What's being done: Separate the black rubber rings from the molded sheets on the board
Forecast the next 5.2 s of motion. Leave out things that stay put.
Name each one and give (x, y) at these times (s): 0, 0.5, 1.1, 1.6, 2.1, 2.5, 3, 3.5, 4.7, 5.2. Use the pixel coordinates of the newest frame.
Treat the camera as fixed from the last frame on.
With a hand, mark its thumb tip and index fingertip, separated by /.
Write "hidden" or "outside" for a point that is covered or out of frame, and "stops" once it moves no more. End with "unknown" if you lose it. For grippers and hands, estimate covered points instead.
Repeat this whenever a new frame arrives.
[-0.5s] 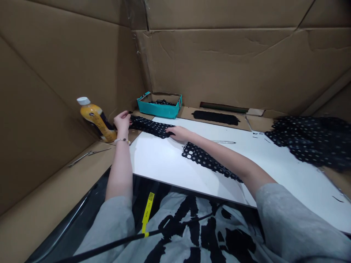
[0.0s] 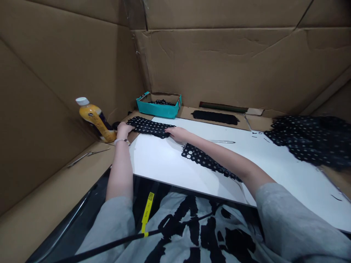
black perforated rubber sheet: hidden hidden hidden hidden (311, 132) (343, 102) (333, 80) (302, 121) hidden hidden
black perforated rubber sheet: hidden hidden hidden hidden hidden hidden hidden hidden (309, 90) (144, 79)
right hand: (170, 134)/(164, 133) (188, 131)/(183, 127) (329, 145)/(340, 136) (338, 140)/(342, 138) (324, 128)/(318, 126) outside outside (312, 131)/(297, 124) (320, 55)/(323, 59) (155, 48)/(162, 57)

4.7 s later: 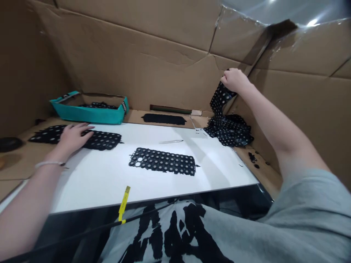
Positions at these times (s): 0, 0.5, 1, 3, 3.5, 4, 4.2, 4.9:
black perforated rubber sheet: (220, 100) (57, 79) (83, 141) (81, 139) stops
black perforated rubber sheet: hidden hidden hidden (229, 93) (228, 122) hidden hidden hidden
small black rubber ring: hidden hidden (211, 145) (211, 145) (211, 142) (174, 118) (136, 99) (142, 136)
left hand: (93, 130)/(93, 128) (95, 137)/(99, 134) (66, 145)/(71, 146) (88, 133)/(85, 125) (88, 130)/(85, 125) (87, 134)/(83, 130) (87, 136)/(86, 131) (90, 135)/(88, 132)
right hand: (221, 78)/(223, 81) (68, 42)/(80, 54) (98, 135)/(102, 136) (244, 83)/(238, 87) (213, 143)/(214, 141) (174, 120)/(175, 121) (138, 101)/(136, 98) (144, 142)/(137, 128)

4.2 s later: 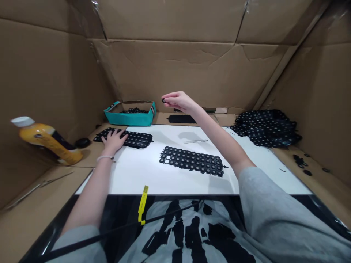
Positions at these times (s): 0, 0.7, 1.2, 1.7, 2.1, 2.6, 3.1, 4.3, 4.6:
black rubber ring sheet with open holes: (192, 161) (192, 161) (192, 161) (192, 161) (192, 161) (192, 161) (192, 161) (181, 154) (183, 155)
small black rubber ring: (163, 101) (173, 135) (180, 156) (178, 156) (178, 166) (180, 172) (136, 96) hidden hidden
metal tweezers: (198, 141) (198, 141) (198, 141) (198, 141) (198, 141) (198, 141) (198, 141) (220, 136) (219, 139)
left hand: (127, 134)/(126, 130) (129, 134)/(128, 131) (174, 155)/(175, 148) (181, 160)/(174, 162) (179, 167)/(180, 165) (180, 180)/(186, 178) (157, 103)/(156, 99) (191, 149)/(189, 146) (205, 147)/(202, 147)
right hand: (165, 102)/(163, 101) (176, 141)/(168, 128) (192, 158)/(182, 167) (184, 159)/(180, 156) (186, 174)/(180, 171) (183, 188)/(181, 189) (218, 135)/(210, 128) (207, 137)/(211, 136) (207, 142)/(206, 138)

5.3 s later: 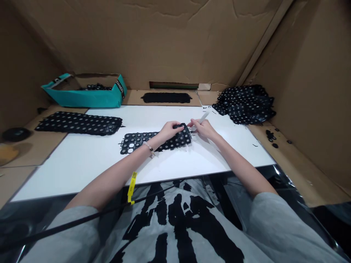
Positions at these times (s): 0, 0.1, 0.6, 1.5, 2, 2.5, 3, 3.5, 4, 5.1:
metal tweezers: (201, 121) (201, 120) (204, 122) (199, 125) (201, 124) (194, 127) (194, 127) (196, 125) (193, 127) (193, 128)
left hand: (186, 128)/(183, 129) (186, 128)/(183, 129) (185, 128)/(183, 129) (183, 129)/(182, 130) (181, 130)/(178, 131) (180, 131)/(180, 133) (180, 130)/(178, 133) (178, 132)/(175, 132) stops
right hand: (189, 119)/(190, 127) (194, 115)/(192, 126) (187, 125)/(188, 124) (186, 124)/(187, 127) (185, 125)/(187, 127) (184, 126)/(185, 129) (183, 125)/(185, 129) (183, 126)/(184, 129) (180, 128)/(182, 131) (180, 128)/(182, 131)

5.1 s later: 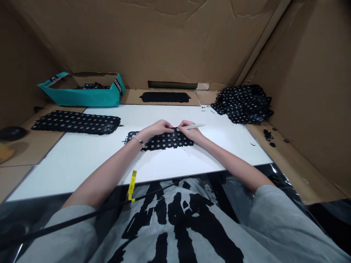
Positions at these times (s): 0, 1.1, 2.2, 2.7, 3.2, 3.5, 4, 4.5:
black rubber ring sheet with open holes: (161, 140) (166, 139) (168, 140) (175, 139) (174, 139) (175, 140) (176, 140) (180, 140)
metal tweezers: (191, 127) (190, 127) (187, 129) (194, 125) (189, 128) (194, 125) (191, 128) (200, 121)

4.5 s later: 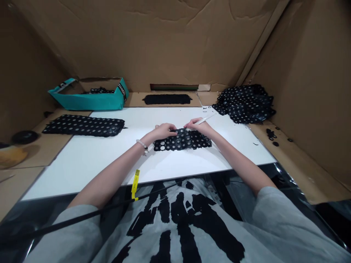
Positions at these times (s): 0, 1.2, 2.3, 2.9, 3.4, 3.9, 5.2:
metal tweezers: (201, 121) (195, 127) (189, 121) (186, 126) (187, 125) (184, 126) (186, 123)
left hand: (177, 133)/(176, 133) (175, 136)/(175, 134) (172, 136)/(172, 134) (172, 134)/(171, 136) (170, 137)/(169, 136) (166, 137)/(163, 136) (167, 133)/(165, 133)
right hand: (186, 126)/(188, 129) (182, 129)/(184, 132) (177, 128)/(178, 131) (175, 130)/(176, 132) (175, 130)/(177, 132) (169, 130)/(171, 132) (170, 126)/(173, 129)

